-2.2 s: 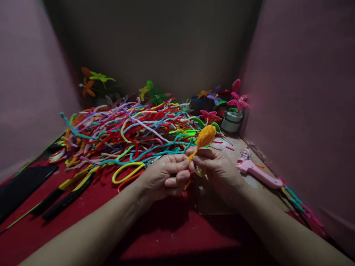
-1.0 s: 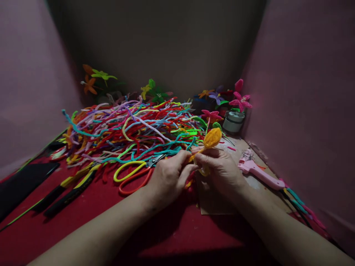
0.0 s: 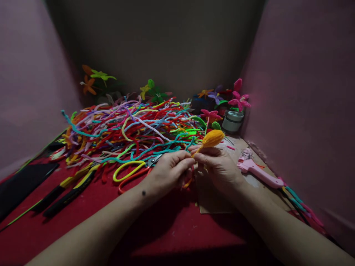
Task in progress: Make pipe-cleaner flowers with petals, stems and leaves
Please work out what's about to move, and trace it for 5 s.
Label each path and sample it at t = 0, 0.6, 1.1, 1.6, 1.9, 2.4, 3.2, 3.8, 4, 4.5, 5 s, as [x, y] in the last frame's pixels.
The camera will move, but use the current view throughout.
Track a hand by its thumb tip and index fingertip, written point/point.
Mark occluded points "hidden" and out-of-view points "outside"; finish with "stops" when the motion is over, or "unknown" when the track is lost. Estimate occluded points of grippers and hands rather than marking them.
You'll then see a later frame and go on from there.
left hand: [196, 162]/[197, 168] [191, 163]/[194, 155] [192, 158]/[194, 162] [193, 157]/[192, 161] [192, 158]/[192, 161] [193, 157]/[194, 162] [190, 154]/[189, 160] [192, 157]/[192, 164] [189, 163]/[190, 161] [191, 160]/[190, 165] [191, 159]/[191, 166]

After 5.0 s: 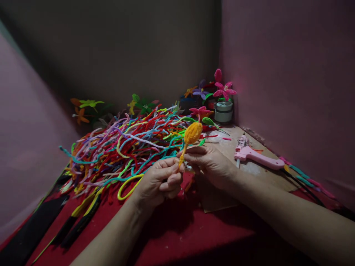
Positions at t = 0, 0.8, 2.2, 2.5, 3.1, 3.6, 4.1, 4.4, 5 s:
orange pipe-cleaner flower bud with stem: [191, 137] [193, 140] [192, 145] [193, 143] [194, 140] [193, 140] [195, 140] [197, 143] [191, 140]
right hand: [184, 156]/[182, 156] [185, 157]/[187, 157] [182, 162]/[183, 162] [183, 159]/[183, 161] [185, 158]/[186, 161] [184, 159]/[184, 159] [187, 156]/[185, 155] [188, 165]/[182, 160] [183, 161]/[182, 159]

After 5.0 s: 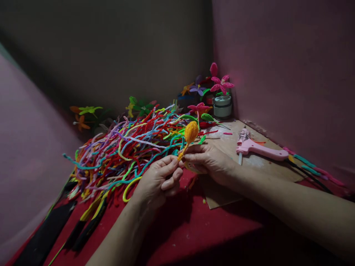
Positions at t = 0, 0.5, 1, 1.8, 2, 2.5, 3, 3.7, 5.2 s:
orange pipe-cleaner flower bud with stem: [190, 137] [189, 137] [194, 133] [194, 132] [195, 132] [194, 133] [198, 135] [194, 133] [196, 137]
small roll of clear tape: [192, 166] [193, 166] [195, 162] [194, 165] [194, 164] [194, 163] [198, 165] [200, 164] [197, 165]
left hand: [179, 159]/[182, 165] [182, 160]/[186, 167] [183, 162]/[185, 165] [181, 165]/[184, 169] [180, 163]/[182, 171] [180, 163]/[180, 172] [182, 161]/[183, 163] [186, 163]/[187, 165] [182, 162]/[183, 162]
right hand: [183, 159]/[182, 157] [182, 158]/[184, 156] [184, 152]/[186, 153] [184, 155]/[187, 151] [185, 155]/[187, 153] [185, 156]/[183, 153] [186, 152]/[185, 157] [185, 154]/[186, 152] [185, 156]/[183, 155]

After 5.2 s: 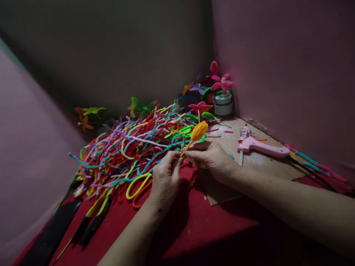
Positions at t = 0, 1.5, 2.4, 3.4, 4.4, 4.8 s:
orange pipe-cleaner flower bud with stem: [197, 135] [196, 130] [196, 131] [191, 130] stops
left hand: [183, 160]/[184, 159] [185, 157]/[188, 162] [186, 160]/[191, 158] [184, 161]/[185, 167] [185, 158]/[184, 169] [185, 161]/[188, 171]

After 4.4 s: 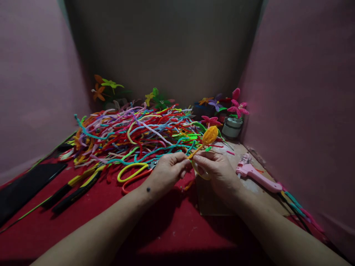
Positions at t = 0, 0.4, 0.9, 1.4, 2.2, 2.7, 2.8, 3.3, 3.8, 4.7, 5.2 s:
orange pipe-cleaner flower bud with stem: [208, 138] [208, 138] [213, 142] [211, 146] [210, 139] [212, 143] [210, 139] [212, 138] stops
left hand: [193, 161]/[189, 171] [195, 163]/[194, 173] [190, 162]/[191, 168] [187, 168]/[190, 168] [192, 162]/[192, 167] [185, 163]/[187, 169] [189, 160]/[188, 169] [195, 164]/[197, 172] [193, 158]/[193, 167] [193, 159]/[190, 167] [194, 165]/[195, 168]
right hand: [195, 156]/[193, 159] [195, 158]/[192, 156] [196, 156]/[195, 160] [195, 156]/[195, 161] [195, 158]/[193, 155] [194, 158]/[193, 157] [194, 158]/[192, 157] [195, 157]/[194, 158] [195, 158]/[191, 152] [194, 160]/[194, 155] [196, 158]/[198, 156]

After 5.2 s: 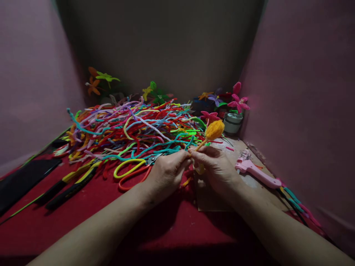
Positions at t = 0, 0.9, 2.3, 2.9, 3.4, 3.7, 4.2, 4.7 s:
orange pipe-cleaner flower bud with stem: [212, 134] [216, 136] [209, 133] [216, 140] [213, 135] [217, 140] [211, 134] [210, 135]
left hand: [191, 161]/[193, 164] [192, 159]/[192, 162] [191, 156]/[188, 164] [188, 160]/[189, 163] [190, 156]/[188, 164] [188, 161]/[190, 163] [189, 157]/[187, 165] [188, 151]/[189, 164]
right hand: [194, 153]/[196, 151] [194, 154]/[194, 152] [191, 156]/[191, 150] [193, 155]/[190, 153] [192, 158]/[190, 152] [192, 156]/[190, 152] [192, 156]/[190, 154] [194, 154]/[192, 158]

